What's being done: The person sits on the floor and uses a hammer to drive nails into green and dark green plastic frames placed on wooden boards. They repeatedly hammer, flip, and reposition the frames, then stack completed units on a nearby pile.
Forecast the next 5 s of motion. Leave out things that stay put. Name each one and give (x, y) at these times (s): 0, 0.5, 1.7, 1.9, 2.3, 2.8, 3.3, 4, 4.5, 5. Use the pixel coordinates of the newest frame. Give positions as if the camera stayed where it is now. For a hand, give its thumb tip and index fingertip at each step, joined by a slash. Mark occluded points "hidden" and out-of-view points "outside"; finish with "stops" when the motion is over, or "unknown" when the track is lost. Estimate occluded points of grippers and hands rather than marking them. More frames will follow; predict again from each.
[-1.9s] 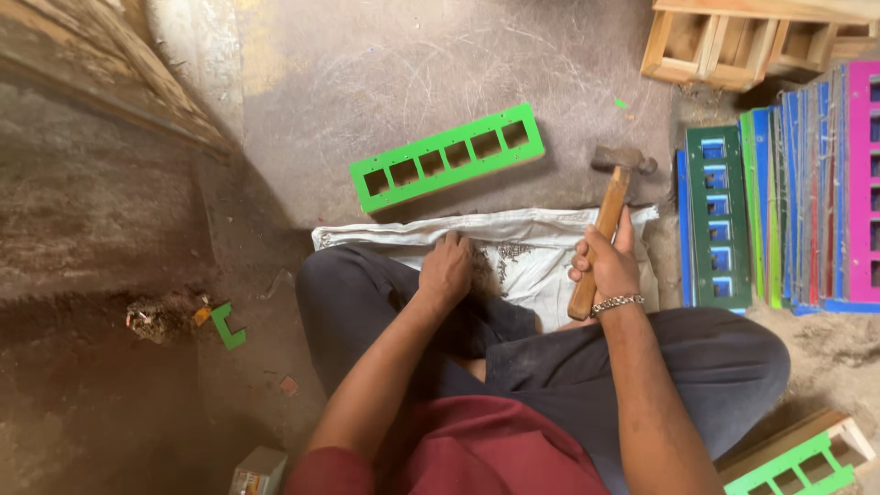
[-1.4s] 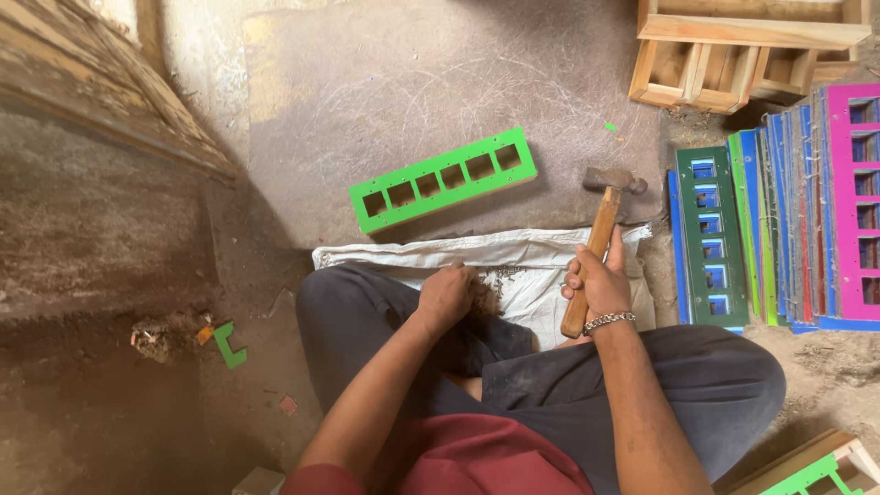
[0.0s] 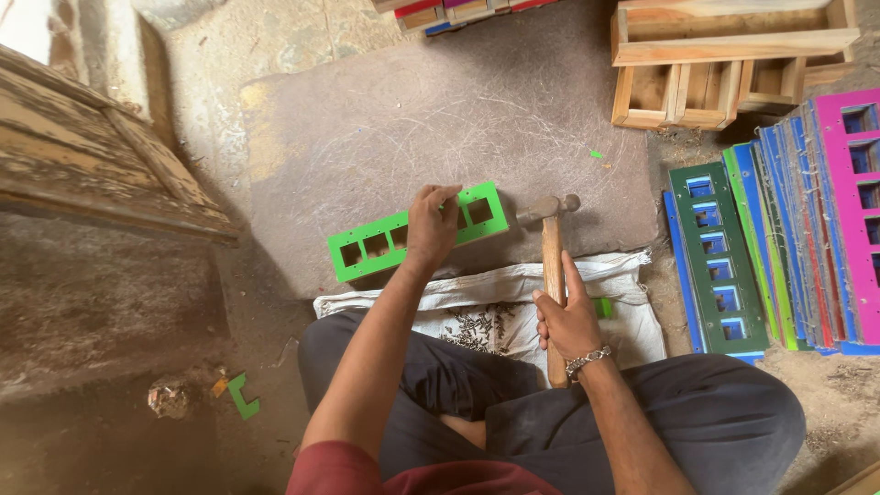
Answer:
wooden-handled hammer: (553, 258) (548, 250) (496, 209) (485, 205) (483, 204) (483, 205) (485, 205) (497, 195) (486, 197) (558, 248)
left hand: (454, 199)/(459, 190) (461, 192)/(462, 185) (459, 196)/(437, 173) (456, 196)/(430, 174) (455, 194)/(428, 172) (455, 193)/(426, 173) (455, 195)/(424, 169) (437, 200)/(423, 173) (440, 201)/(425, 174) (447, 201)/(431, 175)
right hand: (534, 297)/(566, 253) (531, 289)/(561, 249) (504, 272)/(514, 219) (499, 267)/(502, 216) (502, 263)/(502, 214) (501, 264)/(502, 215) (498, 263)/(498, 213) (499, 255)/(511, 215) (484, 249)/(492, 206) (544, 291)/(574, 245)

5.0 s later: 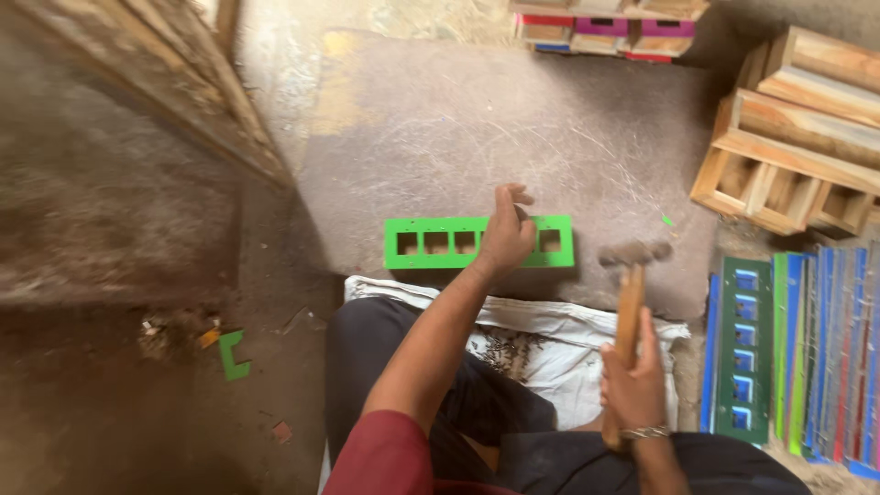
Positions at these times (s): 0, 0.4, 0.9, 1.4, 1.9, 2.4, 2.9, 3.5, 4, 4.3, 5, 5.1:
wooden-handled hammer: (630, 305) (664, 356) (688, 361) (690, 371) (692, 366) (699, 359) (697, 346) (616, 317) (557, 278) (550, 276) (548, 274) (562, 268)
wooden box with light green six-hole plate: (477, 242) (496, 262) (583, 282) (584, 271) stops
left hand: (526, 217)/(521, 186) (429, 282)/(426, 215) (503, 306)/(526, 237) (514, 405)/(515, 398) (517, 408)/(514, 403) (503, 274)/(509, 268) (513, 242)/(515, 238) (513, 245)/(515, 241) (510, 246)/(496, 212) (510, 246)/(493, 214) (508, 247)/(488, 212) (505, 246)/(486, 210)
right hand: (602, 342)/(646, 308) (641, 370)/(670, 346) (657, 373)/(692, 355) (658, 380)/(696, 363) (661, 379)/(701, 360) (664, 372)/(703, 353) (659, 360)/(706, 345) (587, 371)/(631, 335) (548, 342)/(571, 295) (545, 336)/(563, 289) (545, 336)/(563, 288) (557, 334)/(581, 288)

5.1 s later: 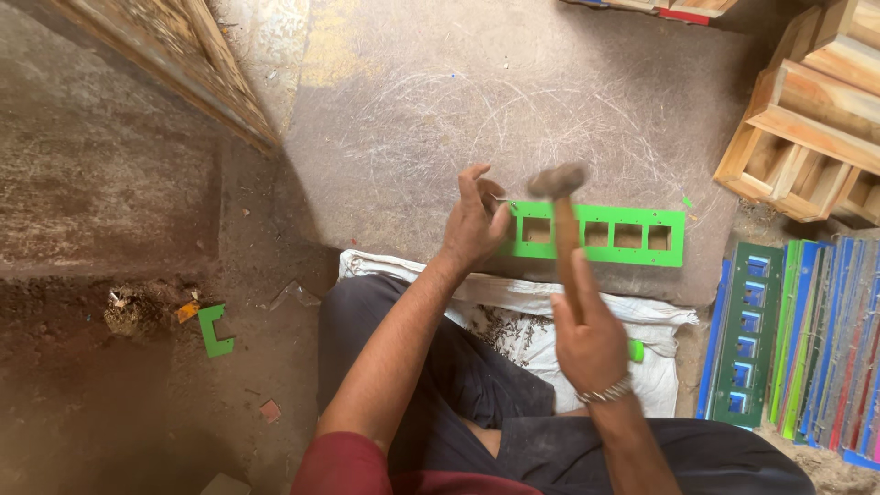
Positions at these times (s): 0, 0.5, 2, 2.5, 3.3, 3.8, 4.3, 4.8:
wooden-handled hammer: (565, 230) (553, 225) (707, 373) (709, 367) (688, 370) (526, 340) (616, 388) (652, 376)
wooden box with light green six-hole plate: (584, 232) (584, 232) (580, 313) (574, 271) (571, 255) (576, 255) (561, 255) (549, 228)
left hand: (501, 205)/(483, 165) (491, 203)/(482, 169) (508, 346)/(512, 302) (521, 324)/(509, 296) (482, 295)/(456, 242) (473, 292)/(450, 240) (483, 282)/(447, 240) (459, 266)/(464, 272)
right hand: (556, 298)/(584, 251) (545, 287)/(573, 242) (669, 400)/(721, 375) (664, 387)/(724, 359) (643, 403)/(705, 372) (513, 393)/(537, 361) (584, 428)/(632, 406) (627, 396)/(666, 362)

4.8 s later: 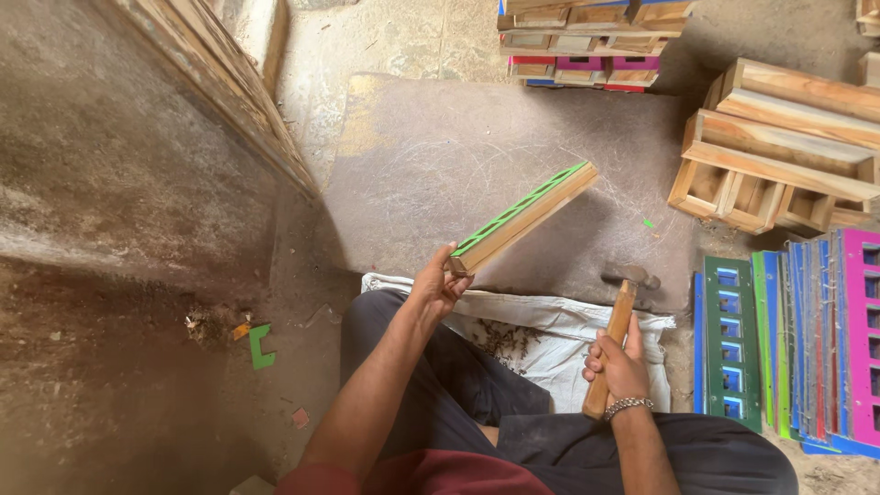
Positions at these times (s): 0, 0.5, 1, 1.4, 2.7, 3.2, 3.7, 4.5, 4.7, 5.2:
wooden-handled hammer: (619, 319) (623, 308) (620, 311) (622, 311) hidden hidden (604, 291) (587, 278) (616, 286) (612, 306)
wooden box with light green six-hole plate: (524, 219) (500, 198) (500, 191) (484, 210) outside outside outside (475, 19) stops
long open wooden box: (781, 155) (781, 155) (781, 155) (781, 155) (781, 155) (781, 155) (781, 155) (721, 141) (620, 160) (478, 241)
left hand: (453, 244)/(459, 255) (474, 255)/(441, 232) (448, 243)/(450, 197) (420, 245)/(440, 213) (448, 25)/(455, 8) (457, 23)/(470, 19) (459, 20)/(462, 1) (688, 138)/(700, 128) (593, 166)/(606, 158) (464, 233)/(464, 207)

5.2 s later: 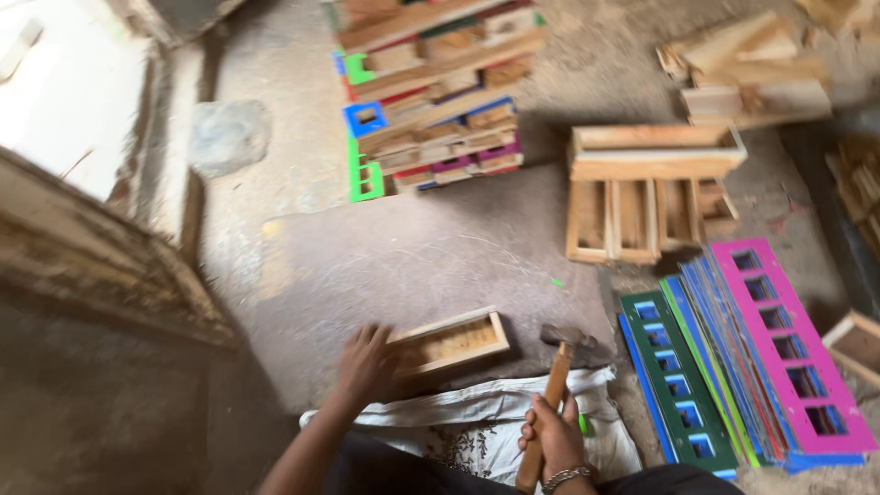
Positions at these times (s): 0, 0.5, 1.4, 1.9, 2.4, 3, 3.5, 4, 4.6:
wooden-handled hammer: (555, 382) (567, 378) (519, 381) (492, 410) (418, 388) (551, 356) stops
long open wooden box: (433, 351) (430, 340) (437, 341) (465, 334) (495, 326) (433, 340) (411, 341) (418, 349) (436, 363)
dark green six-hole plate: (674, 378) (674, 378) (674, 378) (674, 378) (674, 378) (674, 378) (674, 378) (650, 362) (444, 349)
left hand: (396, 357)/(391, 332) (401, 344)/(400, 323) (404, 349)/(405, 326) (398, 370)/(375, 333) (424, 368)/(387, 326) (367, 362)/(341, 338) (407, 365)/(408, 354) (409, 367)/(413, 359) (362, 365)/(347, 362)
right hand: (535, 398)/(554, 386) (546, 393)/(557, 381) (509, 429)/(532, 383) (488, 462)/(503, 409) (435, 433)/(432, 392) (527, 378)/(566, 349) (575, 373)/(586, 362) (624, 373)/(648, 376) (449, 372)/(450, 355)

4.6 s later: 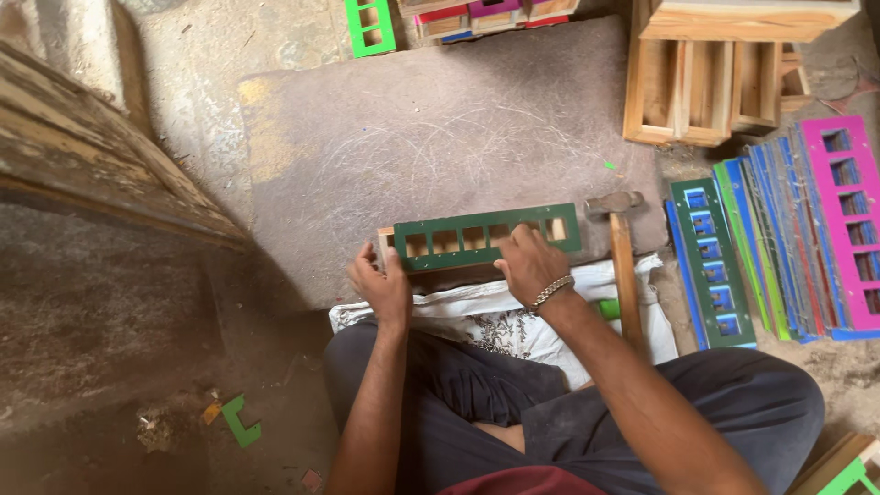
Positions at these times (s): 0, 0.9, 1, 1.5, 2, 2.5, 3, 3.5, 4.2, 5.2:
wooden-handled hammer: (622, 256) (622, 256) (622, 256) (622, 256) (622, 256) (624, 238) (597, 258) (591, 265) (602, 260) (608, 246)
dark green six-hole plate: (487, 237) (476, 221) (477, 222) (474, 218) (471, 225) (471, 234) stops
left hand: (391, 252)/(371, 246) (403, 274)/(374, 199) (403, 269)/(384, 191) (390, 259)/(390, 206) (407, 259)/(397, 245) (446, 286)/(434, 267) (514, 342)/(513, 335) (509, 355)/(503, 348) (514, 227)/(515, 218) (528, 204)/(531, 200)
right hand: (499, 265)/(502, 246) (552, 253)/(534, 182) (554, 251)/(526, 181) (559, 240)/(527, 174) (535, 255)/(576, 194) (589, 282)/(627, 230) (587, 310)/(622, 276) (569, 311)/(609, 280) (577, 300)/(616, 269) (600, 270)/(596, 265)

